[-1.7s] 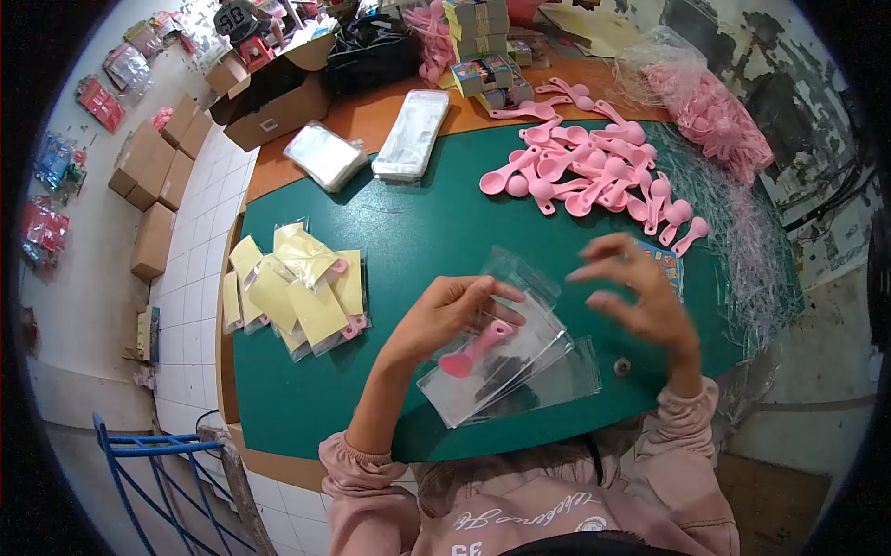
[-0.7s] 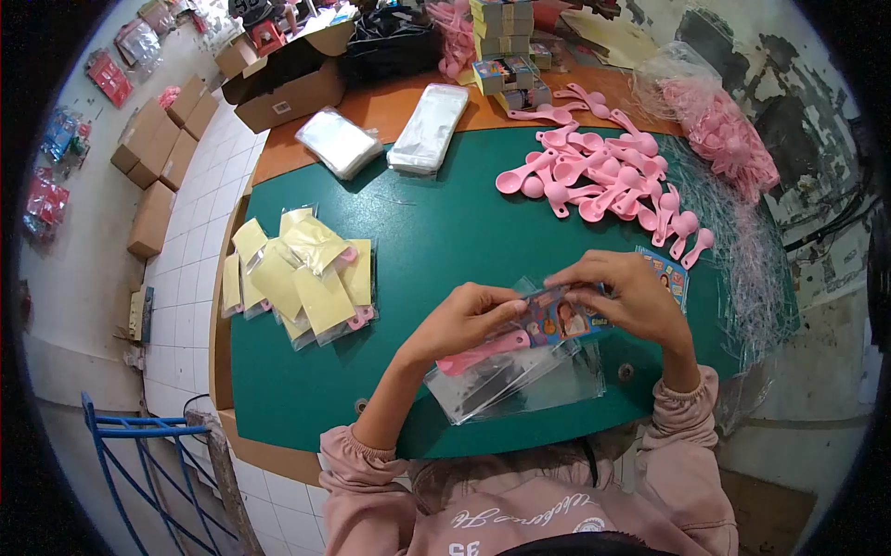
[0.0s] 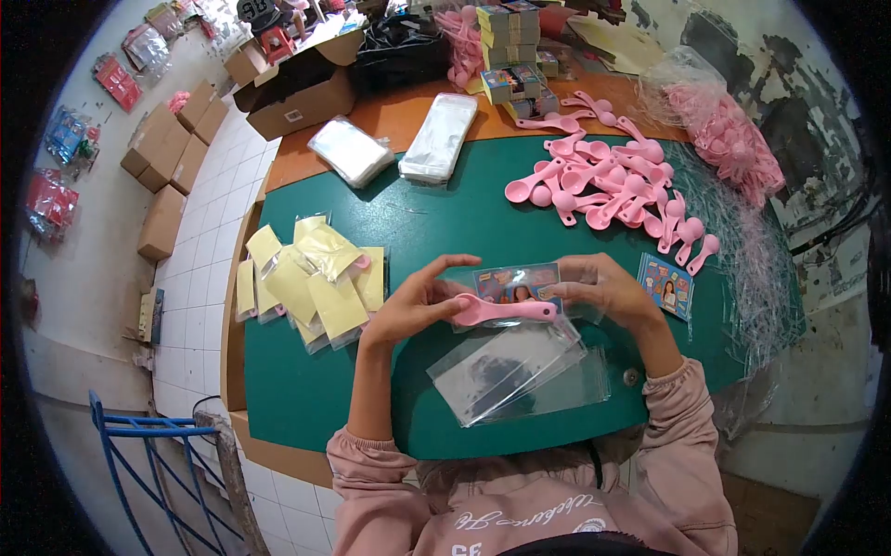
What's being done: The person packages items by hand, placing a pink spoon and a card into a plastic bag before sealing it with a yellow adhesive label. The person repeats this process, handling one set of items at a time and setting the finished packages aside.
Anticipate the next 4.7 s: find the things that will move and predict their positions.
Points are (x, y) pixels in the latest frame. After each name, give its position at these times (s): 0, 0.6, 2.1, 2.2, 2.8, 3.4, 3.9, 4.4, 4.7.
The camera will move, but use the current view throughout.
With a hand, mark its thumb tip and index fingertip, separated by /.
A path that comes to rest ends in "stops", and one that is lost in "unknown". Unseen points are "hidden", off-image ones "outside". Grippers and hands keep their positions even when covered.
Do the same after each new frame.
pink plastic spoon: (501, 310) (523, 287) (516, 309) (516, 310) (527, 305) (527, 309) (526, 311) (360, 262) hidden
picture card with yellow back: (517, 286) (501, 253) (494, 277) (493, 275) (505, 270) (498, 273) (498, 275) (337, 235) (274, 235)
clear plastic bag: (518, 296) (508, 269) (496, 283) (495, 281) (506, 283) (500, 281) (498, 281) (339, 240) (280, 238)
pile of yellow spoon packages: (313, 281) (313, 281) (313, 281) (313, 281) (313, 281) (313, 281) (313, 281) (289, 269) (253, 265)
left hand: (475, 308)/(479, 264) (479, 301)/(467, 270) (484, 332)/(513, 320) (483, 329)/(511, 318) (487, 327)/(498, 315) (493, 320)/(485, 320) (486, 322)/(482, 295) (361, 304)/(337, 258) (303, 286)/(281, 253)
right hand: (552, 291)/(554, 291) (540, 291)/(541, 274) (760, 231)/(757, 215) (754, 241)/(751, 220) (534, 322)/(539, 309) (534, 300)/(540, 299) (530, 307)/(524, 279) (542, 297)/(537, 289) (539, 296)/(535, 293)

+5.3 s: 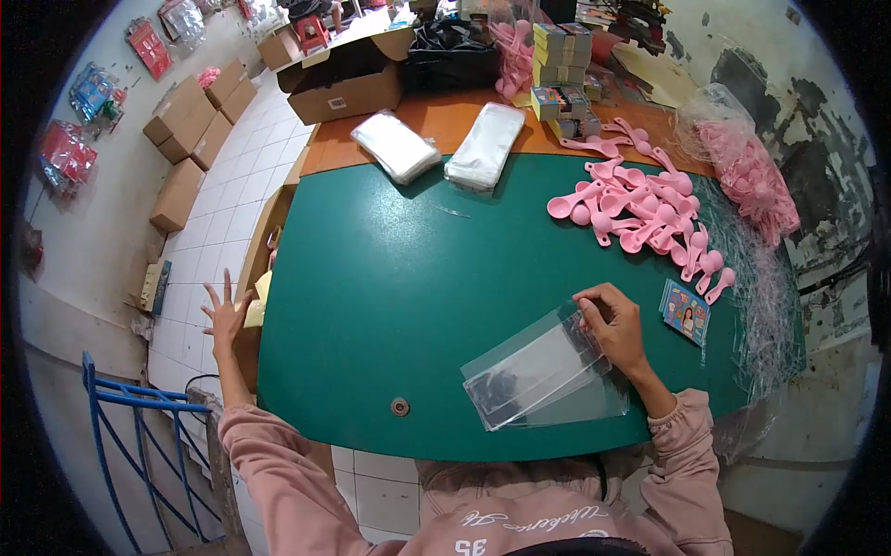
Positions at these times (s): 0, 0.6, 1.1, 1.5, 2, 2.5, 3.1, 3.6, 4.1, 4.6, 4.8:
pink plastic spoon: (574, 200) (588, 217) (616, 274) (597, 285) (577, 319) (551, 343) (547, 337) (526, 348) (539, 336) (541, 342) (541, 346)
picture card with yellow back: (686, 313) (686, 313) (686, 313) (686, 313) (686, 313) (686, 313) (691, 310) (767, 287) (756, 261) (681, 267) (635, 315)
clear plastic bag: (526, 356) (546, 337) (531, 336) (531, 343) (545, 344) (556, 336) (550, 332) (536, 323) (554, 313) (562, 316) (555, 335)
left hand: (254, 293)/(231, 268) (550, 337)/(548, 299) (552, 308)/(554, 301) (558, 314)/(557, 309) (569, 318)/(575, 310) (566, 301)/(578, 311) (522, 304)/(552, 303) (534, 288)/(550, 304) (557, 294)/(569, 297) (570, 293)/(578, 307) (570, 295)/(576, 308)
right hand: (583, 302)/(579, 300) (603, 212)/(592, 199) (627, 298)/(616, 274) (632, 276)/(621, 266) (596, 304)/(611, 274) (625, 352)/(586, 310) (704, 316)/(710, 301) (780, 289)/(784, 283) (773, 255)/(778, 263) (699, 269)/(697, 263) (657, 308)/(654, 299)

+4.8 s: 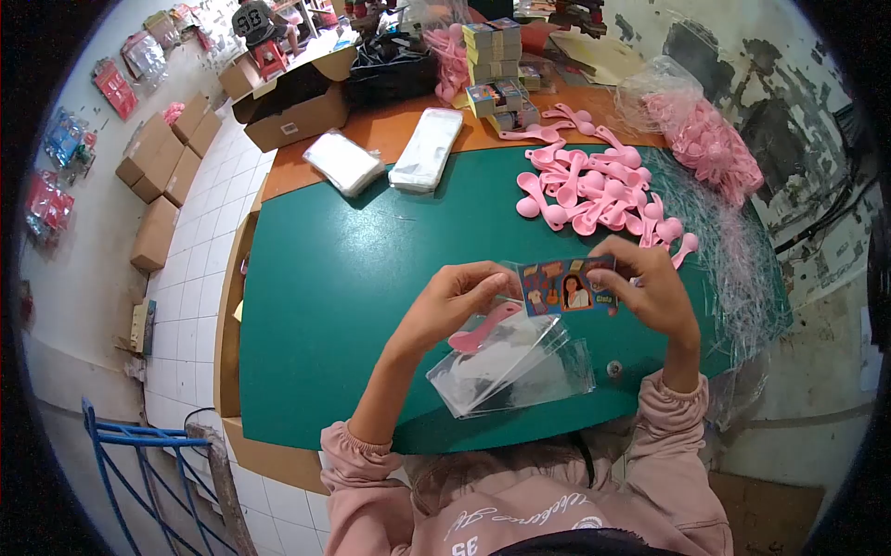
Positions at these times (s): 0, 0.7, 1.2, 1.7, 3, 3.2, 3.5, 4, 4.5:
pink plastic spoon: (482, 329) (487, 333) (508, 322) (503, 289) (496, 297) (493, 296) (493, 294) (493, 288) (496, 297)
picture card with yellow back: (568, 286) (566, 299) (520, 294) (497, 271) (472, 264) (470, 262) (471, 260) (472, 259) (472, 266)
clear plastic bag: (494, 317) (502, 324) (516, 307) (513, 281) (476, 278) stops
left hand: (502, 276)/(514, 289) (517, 292)/(523, 298) (487, 309)/(477, 253) (476, 289)/(473, 261) (476, 319)/(461, 285) (472, 320)/(472, 296) (473, 320)/(484, 312) (461, 313)/(472, 299) (466, 313)/(462, 313)
right hand: (593, 276)/(590, 268) (586, 289)/(589, 277) (531, 292)/(546, 282) (530, 276)/(537, 275) (515, 347)/(518, 333) (607, 286)/(611, 275) (652, 239)/(642, 202) (509, 308)/(505, 293) (501, 303)/(504, 304)

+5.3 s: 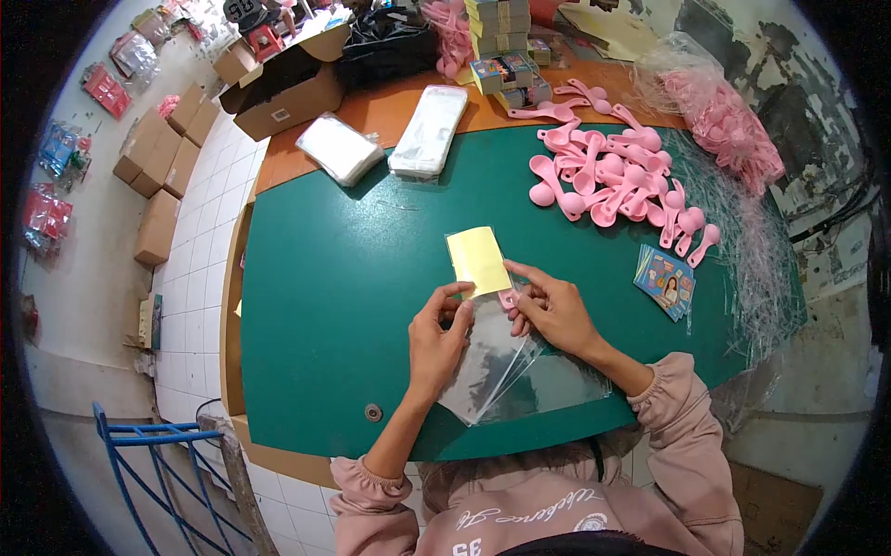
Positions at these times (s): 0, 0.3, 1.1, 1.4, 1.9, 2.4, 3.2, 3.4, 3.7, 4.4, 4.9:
pink plastic spoon: (507, 296) (421, 308) (311, 289) stops
picture card with yellow back: (477, 261) (414, 266) (341, 267) stops
clear plastic bag: (482, 270) (413, 276) (338, 270) stops
pink plastic spoon: hidden hidden (582, 197) (568, 241) (572, 258) (573, 257) (555, 247) (551, 259) (550, 260) (506, 316) (465, 338)
clear plastic bag: (497, 361) (497, 361) (502, 357) (489, 349) (489, 343) (492, 334) (490, 316) (487, 310) (483, 315) (496, 340) (472, 315)
left hand: (470, 305)/(469, 288) (378, 302)/(371, 278) (522, 316)/(521, 293) (524, 323)/(532, 299) (521, 320)/(527, 291) (515, 304)/(514, 298) (503, 287)/(506, 266) (500, 280)/(499, 258) (502, 283)/(502, 259) (508, 290)/(517, 310) (488, 277)/(507, 293)
right hand: (520, 297)/(505, 269) (541, 233)/(541, 215) (590, 224)/(581, 209) (594, 216)/(594, 198) (606, 220)/(602, 214) (609, 220)/(607, 216) (603, 228)/(607, 220) (598, 234)/(599, 225) (597, 236)/(598, 227) (569, 273)/(542, 270) (676, 280)/(686, 254)

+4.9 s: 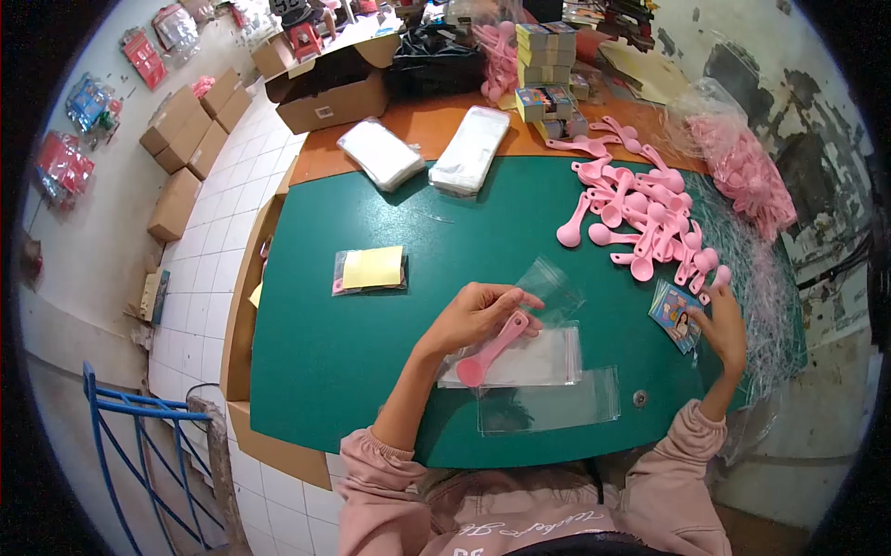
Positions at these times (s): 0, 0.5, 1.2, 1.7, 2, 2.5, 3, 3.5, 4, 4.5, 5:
pink plastic spoon: (491, 349) (490, 341) (482, 355) (518, 313) (532, 305) (528, 302) (535, 293) (536, 298) (537, 298) (533, 303) (532, 304)
picture card with yellow back: (678, 314) (670, 277) (524, 346) (527, 293) (537, 285) (519, 262) (518, 259) (521, 260) (521, 263) stops
clear plastic bag: (512, 322) (514, 315) (503, 345) (528, 301) (546, 295) (524, 281) (520, 275) (524, 277) stops
left hand: (522, 292)/(535, 310) (517, 284)/(534, 296) (520, 308)/(526, 314) (494, 309)/(503, 270) (501, 307)/(507, 259) (494, 315)/(480, 284) (504, 325)/(494, 289) (510, 331)/(499, 280) (506, 326)/(493, 286) (510, 331)/(492, 280) (515, 331)/(501, 286)
right hand: (688, 315)/(699, 291) (685, 281)/(683, 267) (532, 309)/(536, 295) (556, 294)/(562, 286) (566, 296)/(569, 295) (533, 341)/(521, 311) (531, 345)/(532, 335) (515, 362)/(517, 353) (524, 350)/(527, 339) (529, 354)/(533, 343) (699, 245)/(699, 215)

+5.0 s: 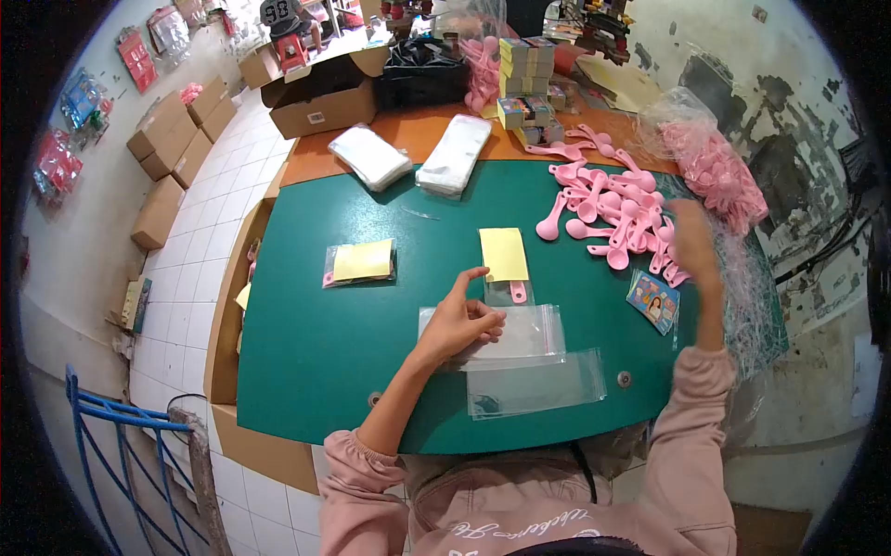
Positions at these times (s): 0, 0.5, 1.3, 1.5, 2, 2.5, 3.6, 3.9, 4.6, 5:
pink plastic spoon: (517, 289) (523, 285) (514, 294) (513, 291) (512, 292) (514, 292) (510, 303) (414, 248) (404, 218) (404, 218)
picture card with yellow back: (503, 254) (513, 256) (509, 257) (508, 253) (509, 255) (510, 253) (507, 265) (385, 238) (374, 227) (374, 227)
clear plastic bag: (507, 270) (516, 273) (510, 271) (509, 268) (509, 267) (511, 265) (506, 275) (393, 244) (382, 228) (382, 228)
pink plastic spoon: (620, 250) (620, 250) (620, 250) (620, 250) (620, 250) (620, 250) (620, 250) (620, 250) (577, 284) (581, 265)
left hand: (502, 315)/(487, 274) (489, 301)/(490, 287) (496, 310)/(490, 303) (504, 307)/(498, 297) (499, 307)/(489, 299) (497, 301)/(489, 301) (484, 288)/(475, 267) (376, 258)/(363, 242) (522, 317)/(521, 302) (522, 304)/(517, 294)
right hand: (671, 234)/(669, 207) (542, 296)/(541, 284) (534, 307)/(532, 299) (534, 303)/(534, 295) (532, 298)/(532, 298) (535, 293)/(540, 292) (541, 302)/(529, 286) (629, 236)/(616, 219) (604, 245)/(589, 247) (606, 239)/(598, 239)

